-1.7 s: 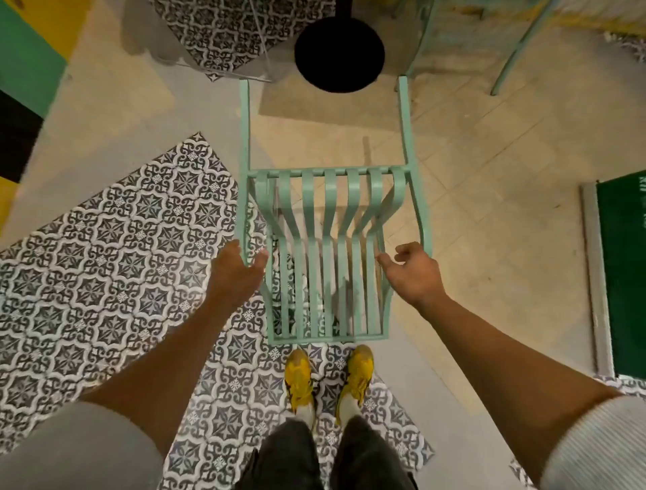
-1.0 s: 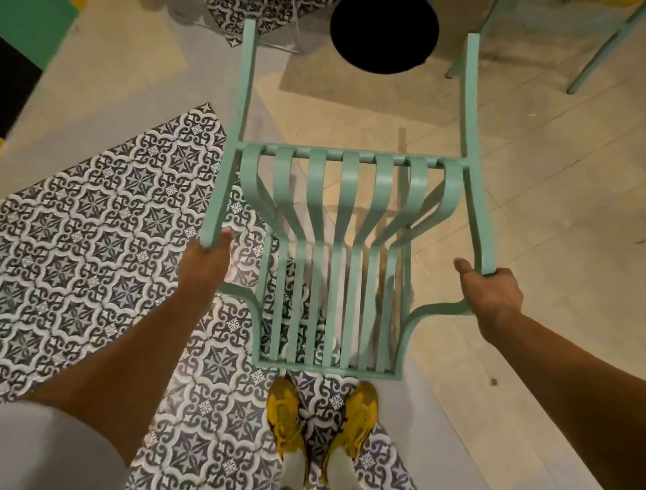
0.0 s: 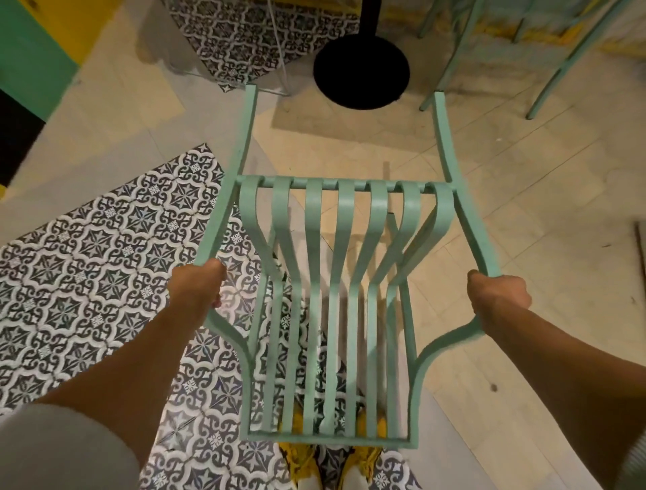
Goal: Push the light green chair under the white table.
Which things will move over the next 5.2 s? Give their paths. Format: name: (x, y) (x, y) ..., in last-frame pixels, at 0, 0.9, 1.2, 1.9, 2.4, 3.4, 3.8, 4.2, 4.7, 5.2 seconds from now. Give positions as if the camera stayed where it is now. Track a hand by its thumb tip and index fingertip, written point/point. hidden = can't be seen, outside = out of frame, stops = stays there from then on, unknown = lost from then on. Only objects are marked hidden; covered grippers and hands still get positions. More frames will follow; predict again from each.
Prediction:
light green slatted armchair: (334, 286) (329, 297) (324, 292) (327, 304) (331, 307) (337, 321) (336, 315) (341, 297) (336, 321) (331, 338)
left hand: (219, 270)/(215, 279) (214, 271)/(209, 276) (214, 263)/(207, 275) (194, 235)/(193, 241) (200, 231)/(198, 234) (221, 278)/(217, 292) (226, 260)/(220, 271) (222, 281)/(215, 317) (212, 287)/(204, 325) (210, 292)/(196, 318)
right hand: (470, 271)/(483, 285) (459, 313)/(469, 324) (464, 297)/(475, 308) (486, 261)/(486, 273) (456, 323)/(454, 332) (475, 294)/(479, 306) (467, 353)/(477, 381) (475, 299)/(481, 331) (475, 308)/(486, 334) (466, 307)/(477, 334)

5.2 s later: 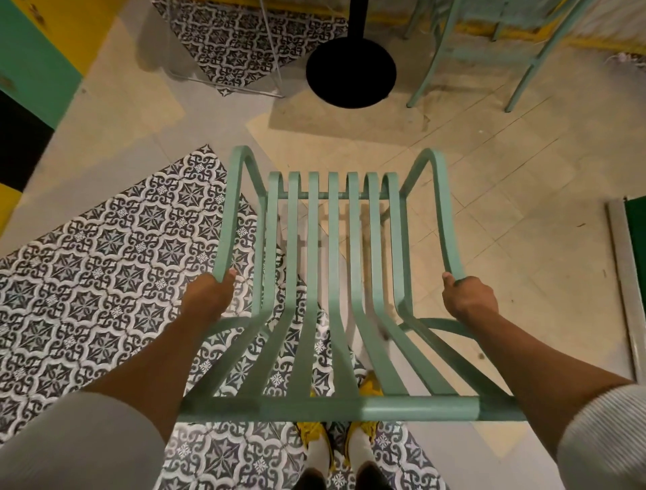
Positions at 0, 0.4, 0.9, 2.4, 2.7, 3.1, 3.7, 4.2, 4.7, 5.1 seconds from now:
light green slatted armchair: (334, 303) (334, 297) (340, 302) (356, 179) (350, 150) (339, 109) (341, 67) (346, 43) (347, 28) (347, 28)
left hand: (231, 269)/(219, 292) (280, 294)/(267, 279) (310, 431)/(305, 371) (312, 241)/(329, 217) (310, 196)/(325, 180) (298, 137)/(313, 125) (301, 69)/(312, 66) (307, 35)/(316, 29) (306, 7)/(316, 4) outside
right hand: (445, 272)/(455, 295) (409, 291)/(416, 279) (366, 442)/(408, 386) (392, 243)/(413, 237) (382, 191)/(405, 193) (381, 137)/(387, 135) (375, 68)/(381, 72) (381, 26)/(385, 32) outside/(381, 8) outside/(382, 1)

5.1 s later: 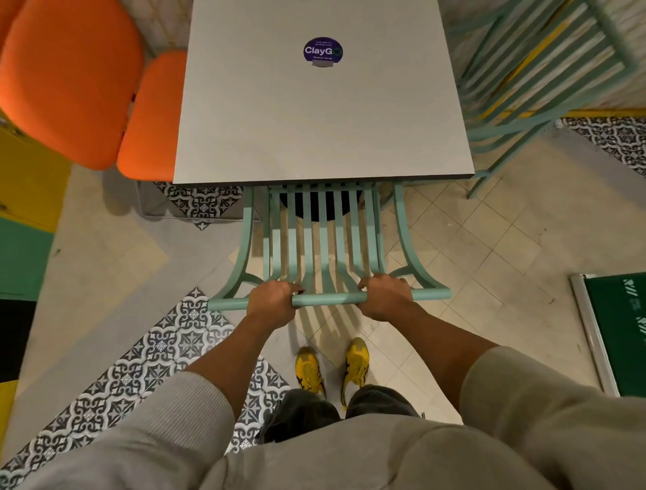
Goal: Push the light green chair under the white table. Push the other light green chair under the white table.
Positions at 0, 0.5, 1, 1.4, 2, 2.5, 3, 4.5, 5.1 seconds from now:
light green slatted armchair: (325, 250) (325, 249) (324, 250) (325, 247) (473, 175) stops
light green slatted armchair: (505, 103) (505, 103) (505, 103) (505, 103) (505, 103) (505, 103) (505, 103) (505, 66) (501, 77)
left hand: (297, 298)/(302, 284) (294, 297)/(301, 283) (292, 298)/(299, 285) (348, 320)/(329, 270) (514, 322)/(476, 263) (616, 308)/(547, 265) outside/(589, 194) (623, 37)/(602, 48) (604, 48)/(589, 53)
right hand: (356, 300)/(361, 285) (354, 299)/(362, 286) (351, 300)/(363, 292) (379, 307)/(393, 281) (523, 320)/(540, 296) (645, 316)/outside outside outside outside/(574, 3)

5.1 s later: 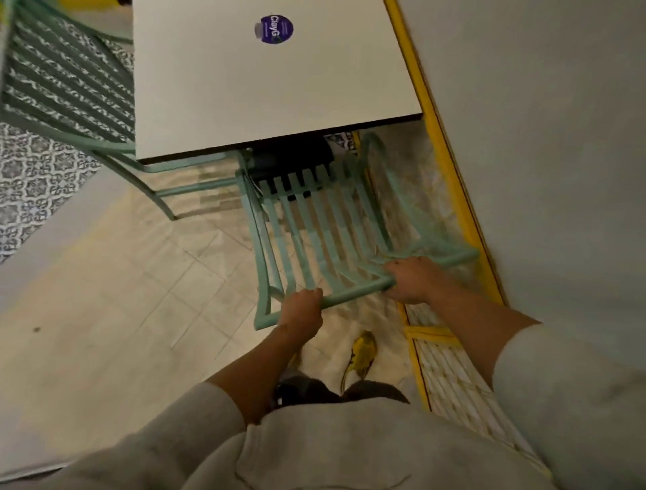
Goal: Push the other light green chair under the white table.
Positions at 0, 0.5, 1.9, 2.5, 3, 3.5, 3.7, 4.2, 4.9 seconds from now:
light green slatted armchair: (333, 242) (337, 243) (336, 223) (338, 221) (335, 212) stops
left hand: (313, 305)/(316, 296) (313, 308)/(318, 299) (312, 272)/(313, 262) (316, 272)/(316, 260) (336, 287)/(304, 241) (272, 295)/(234, 251) (193, 293)/(164, 248) outside outside
right hand: (382, 287)/(388, 270) (396, 288)/(405, 280) (391, 259)/(379, 246) (393, 258)/(381, 245) (368, 278)/(379, 241) (265, 280)/(281, 232) (189, 273)/(216, 226) (8, 240)/(42, 193) outside

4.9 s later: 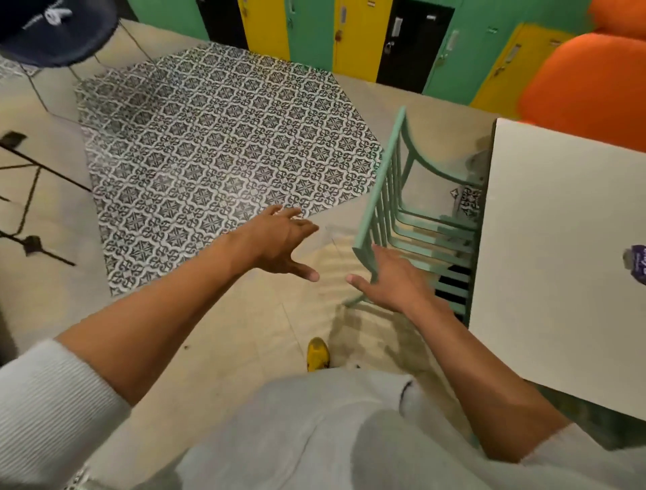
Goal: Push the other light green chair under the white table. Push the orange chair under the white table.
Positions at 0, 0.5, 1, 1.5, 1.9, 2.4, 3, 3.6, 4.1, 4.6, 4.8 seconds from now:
light green slatted armchair: (416, 222) (406, 180) (401, 162) (413, 176) (414, 166) (410, 167) (409, 169) (409, 156) (412, 317) stops
left hand: (319, 277)/(317, 221) (348, 174)/(381, 142) (359, 136)/(393, 133) (382, 147)/(392, 152) (388, 142)/(392, 147) (382, 147)/(388, 156) (380, 148)/(387, 157) (364, 144)/(398, 147) (400, 62)/(434, 56) outside outside
right hand: (347, 273)/(374, 241) (355, 213)/(385, 207) (354, 183)/(369, 203) (369, 207)/(375, 213) (367, 195)/(374, 204) (363, 205)/(372, 213) (360, 203)/(367, 211) (360, 157)/(375, 193) (420, 57)/(443, 88) outside outside

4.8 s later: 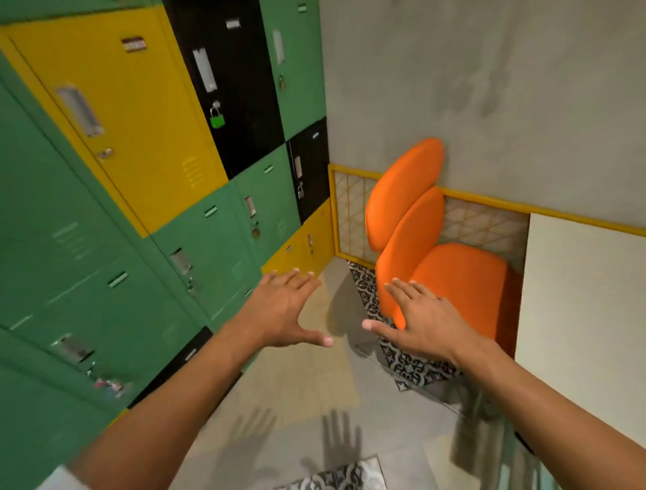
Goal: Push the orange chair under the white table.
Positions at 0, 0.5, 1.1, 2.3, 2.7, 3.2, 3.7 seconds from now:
left hand: (333, 341)/(321, 273) (325, 204)/(339, 167) (352, 157)/(384, 137) (396, 159)/(415, 171) (398, 161)/(416, 165) (403, 162)/(420, 163) (401, 162)/(421, 171)
right hand: (364, 318)/(385, 278) (353, 197)/(380, 177) (352, 155)/(381, 158) (382, 175)/(390, 197) (388, 179)/(398, 199) stops

